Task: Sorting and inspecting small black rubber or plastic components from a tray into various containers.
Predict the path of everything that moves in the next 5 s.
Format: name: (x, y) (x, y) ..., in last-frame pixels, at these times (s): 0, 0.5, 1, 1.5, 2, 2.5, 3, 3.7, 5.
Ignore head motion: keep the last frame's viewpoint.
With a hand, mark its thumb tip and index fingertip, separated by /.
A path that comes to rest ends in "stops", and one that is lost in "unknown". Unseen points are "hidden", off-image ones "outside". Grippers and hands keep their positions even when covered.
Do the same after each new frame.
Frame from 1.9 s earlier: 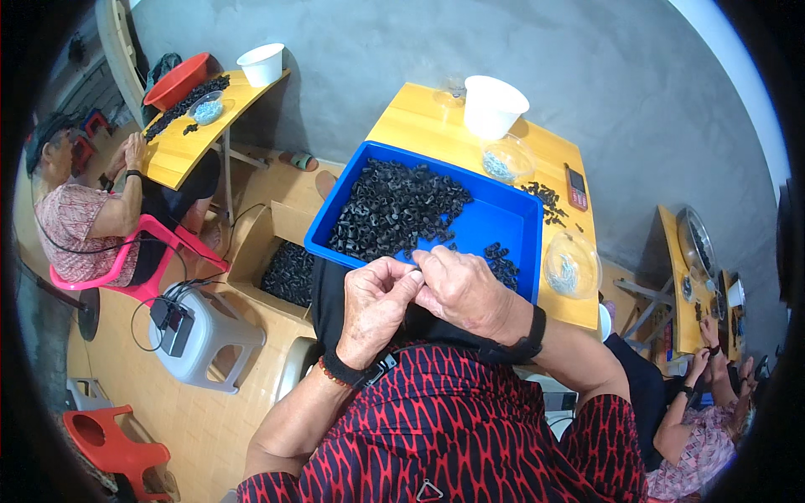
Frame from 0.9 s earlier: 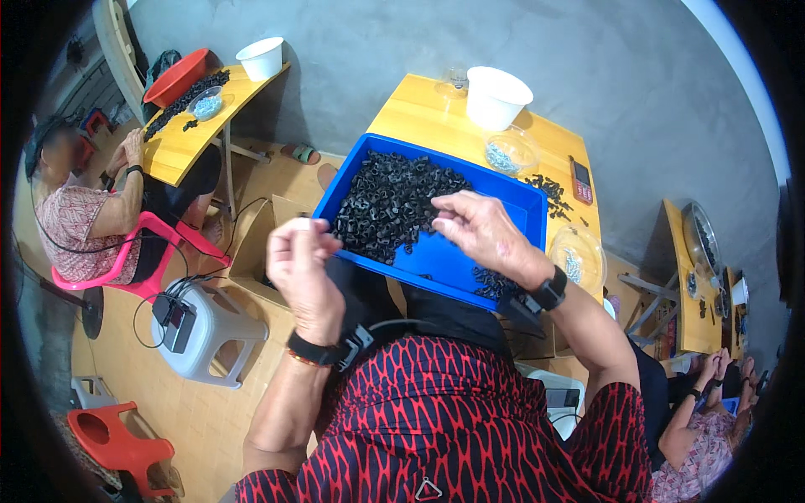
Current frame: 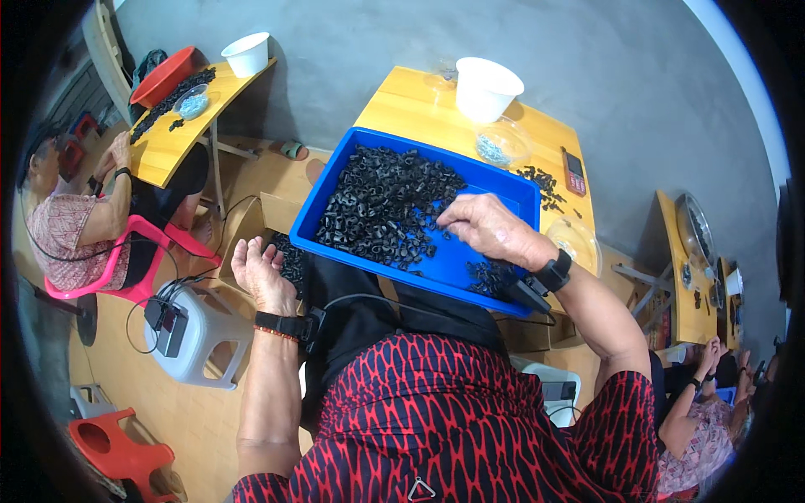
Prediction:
clear plastic bowl of small metal parts: (572, 244) (572, 244) (572, 244) (572, 244) (572, 244) (556, 267) (563, 275) (566, 267) (572, 272)
small black plastic clip: hidden hidden hidden (410, 255) (407, 276) (382, 262) (358, 248) stops
left hand: (254, 240)/(245, 241) (254, 225)/(247, 218) (349, 240)/(347, 229) (402, 266)/(402, 248) (407, 282)/(407, 272) unknown
right hand: (455, 229)/(443, 224) (437, 255)/(433, 242) (434, 252)/(429, 245) (420, 260)/(414, 252) (487, 266)/(482, 254) (585, 269)/(583, 259) (590, 270)/(588, 257) (584, 266)/(582, 250) (551, 261)/(552, 262)

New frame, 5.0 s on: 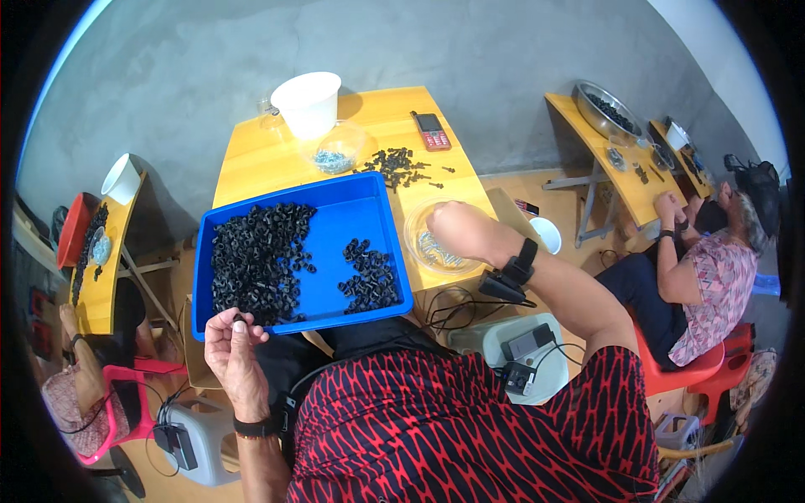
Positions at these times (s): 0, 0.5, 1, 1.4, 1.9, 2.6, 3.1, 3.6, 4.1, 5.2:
small black plastic clip: (239, 319) (238, 318) (239, 318) (239, 319) (247, 321) (280, 331) (295, 333) (294, 331) (294, 332) (287, 330)
small silver metal pin: hidden hidden hidden (429, 223) (399, 249) (334, 301) (303, 328) (299, 328) hidden hidden
left hand: (237, 320)/(233, 312) (236, 321)/(232, 313) (236, 321)/(233, 312) (235, 321)/(234, 312) (243, 326)/(243, 310) (277, 334)/(277, 325) (291, 336)/(287, 323) (289, 337)/(288, 326) stops
right hand: (436, 232)/(439, 231) (433, 234)/(436, 229) (447, 227)/(445, 222) (437, 225)/(434, 222) (408, 251)/(389, 236) (350, 301)/(336, 294) (318, 324)/(303, 319) (307, 328)/(292, 319) (306, 333)/(288, 323) (304, 329)/(287, 328)

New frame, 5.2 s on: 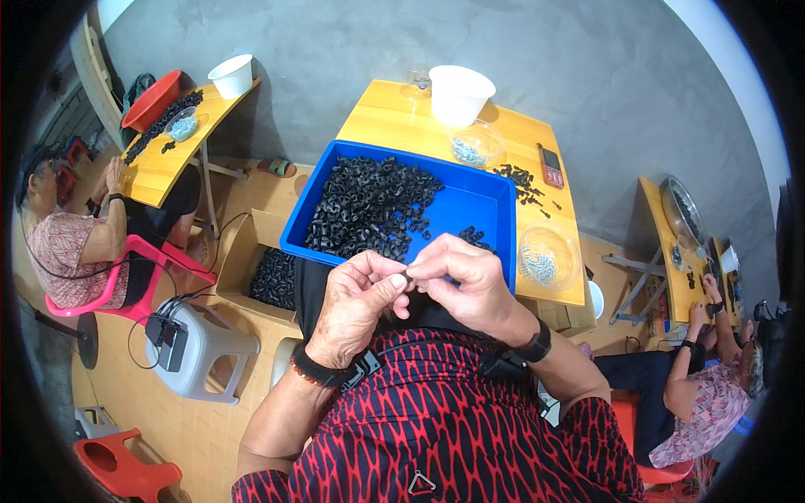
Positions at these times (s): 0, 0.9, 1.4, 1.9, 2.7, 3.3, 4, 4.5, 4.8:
small black plastic clip: (406, 275) (341, 240) (345, 238) (371, 246) (390, 257) stops
small black plastic insert: hidden hidden hidden (419, 206) (393, 248) (393, 253) hidden hidden hidden
left hand: (403, 279)/(402, 272) (334, 240)/(333, 236) (339, 239)/(338, 235) (367, 249)/(368, 240) (387, 260)/(388, 252) (386, 261)/(387, 252) (391, 261)/(394, 262) (395, 268)/(392, 264) (393, 270)/(390, 264)
right hand: (425, 282)/(414, 273) (437, 229)/(431, 220) (433, 234)/(432, 229) (427, 207)/(420, 196) (403, 254)/(396, 243) (401, 256)/(395, 250) (397, 285)/(394, 251) (400, 279)/(397, 246) (397, 281)/(392, 245)

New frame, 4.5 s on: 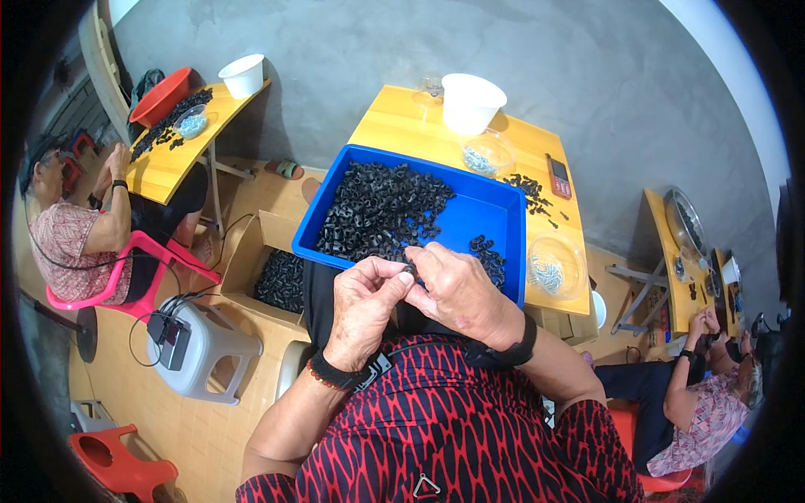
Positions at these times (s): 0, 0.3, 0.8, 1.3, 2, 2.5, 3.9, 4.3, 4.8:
small black plastic clip: (410, 270) (406, 270) (403, 266) (403, 264) (279, 228) hidden hidden hidden hidden
left hand: (408, 276)/(405, 271) (406, 277)/(404, 271) (404, 275)/(402, 268) (402, 273)/(401, 265) (284, 233)/(279, 231) (254, 247)/(236, 254) (393, 274)/(391, 269) stops
right hand: (412, 286)/(411, 253) (409, 288)/(406, 252) (405, 285)/(403, 252) (403, 285)/(402, 259) (446, 212)/(446, 203) (443, 215)/(436, 210) (514, 260)/(512, 254) (548, 262)/(544, 260) (546, 259)/(546, 256)

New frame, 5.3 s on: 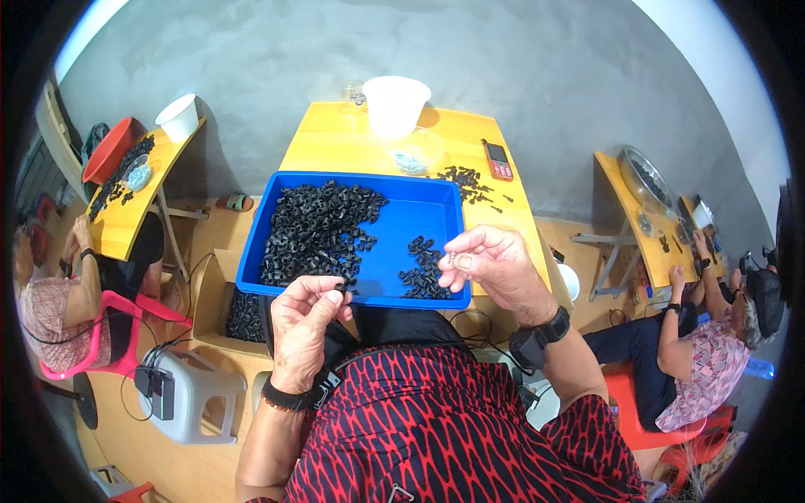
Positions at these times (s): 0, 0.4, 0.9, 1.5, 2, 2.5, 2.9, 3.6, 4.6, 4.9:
small black plastic clip: (341, 289) (343, 289) (349, 292) (361, 297) (355, 293) (358, 292) (357, 292) (357, 294) (306, 273) (310, 273)
small silver metal pin: (452, 259) (437, 261) (407, 273) (364, 291) (363, 289) (365, 281) (361, 286) hidden hidden hidden
left hand: (337, 292)/(338, 282) (338, 291)/(339, 282) (344, 296)/(346, 285) (358, 302)/(354, 292) (351, 299)/(347, 289) (352, 298)/(352, 285) (353, 298)/(352, 286) (351, 300)/(351, 291) (301, 274)/(301, 268) (305, 276)/(305, 268)
right hand: (460, 258)/(450, 249) (448, 262)/(436, 254) (415, 276)/(408, 265) (382, 293)/(368, 284) (380, 291)/(363, 280) (370, 280)/(363, 271) (367, 289)/(361, 279) (375, 295)/(362, 281) (382, 245)/(374, 240) (387, 248)/(386, 241)

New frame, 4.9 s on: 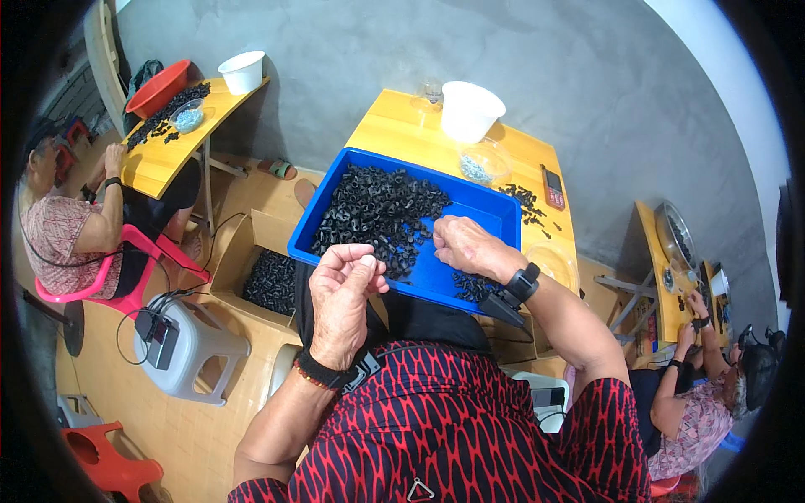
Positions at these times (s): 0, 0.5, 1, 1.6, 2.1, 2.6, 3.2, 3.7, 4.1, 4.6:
small black plastic clip: (374, 255) (404, 270) (409, 275) (412, 276) (411, 278) (412, 277) (416, 279) (392, 264) (243, 242) hidden
left hand: (370, 257)/(369, 248) (401, 276)/(401, 260) (409, 281)/(409, 267) (409, 284)/(410, 272) (411, 283)/(410, 276) (404, 279)/(406, 279) (412, 286)/(413, 282) (387, 271)/(387, 272) (245, 238)/(242, 240) (261, 236)/(243, 233)
right hand: (443, 248)/(444, 241) (433, 266)/(421, 255) (430, 266)/(424, 254) (425, 275)/(420, 262) (422, 282)/(416, 270) (412, 309)/(412, 271) (413, 294)/(412, 264) (408, 290)/(406, 253) (446, 233)/(440, 223) (434, 242)/(436, 231)

